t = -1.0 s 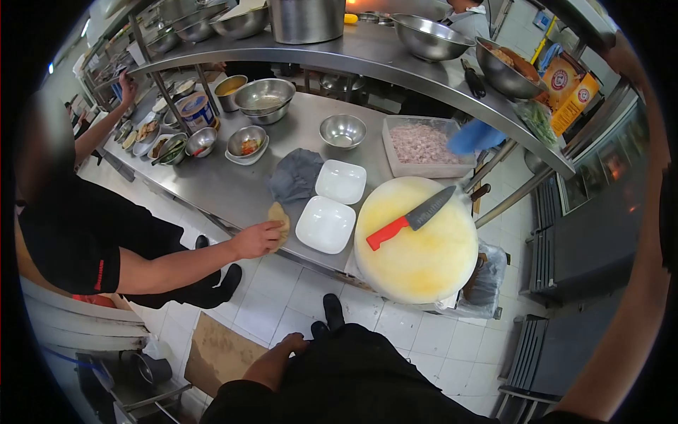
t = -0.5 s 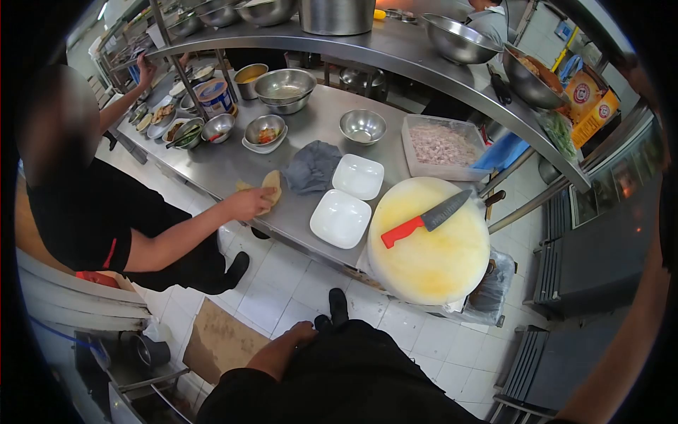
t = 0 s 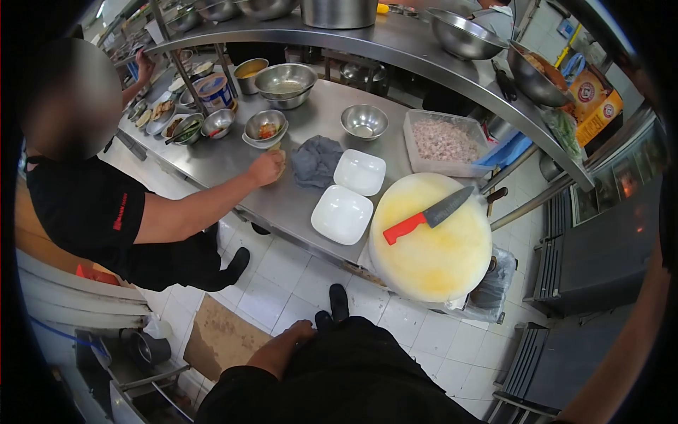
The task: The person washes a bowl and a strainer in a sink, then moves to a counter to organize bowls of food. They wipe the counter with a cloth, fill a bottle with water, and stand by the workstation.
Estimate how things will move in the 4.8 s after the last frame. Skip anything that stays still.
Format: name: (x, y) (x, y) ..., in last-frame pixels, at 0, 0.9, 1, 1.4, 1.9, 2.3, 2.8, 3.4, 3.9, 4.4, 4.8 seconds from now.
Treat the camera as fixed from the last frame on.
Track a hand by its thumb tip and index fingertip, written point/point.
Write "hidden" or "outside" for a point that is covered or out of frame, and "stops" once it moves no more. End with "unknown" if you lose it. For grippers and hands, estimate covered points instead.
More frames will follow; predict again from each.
left hand: (317, 332)/(311, 326) (312, 333)/(305, 325) (312, 332)/(305, 324) (312, 331)/(306, 325) (320, 327)/(315, 322) (313, 328)/(306, 323) (312, 326)/(305, 320) (312, 329)/(306, 324) (311, 330)/(304, 326) (305, 345)/(296, 341) (302, 346)/(296, 344)

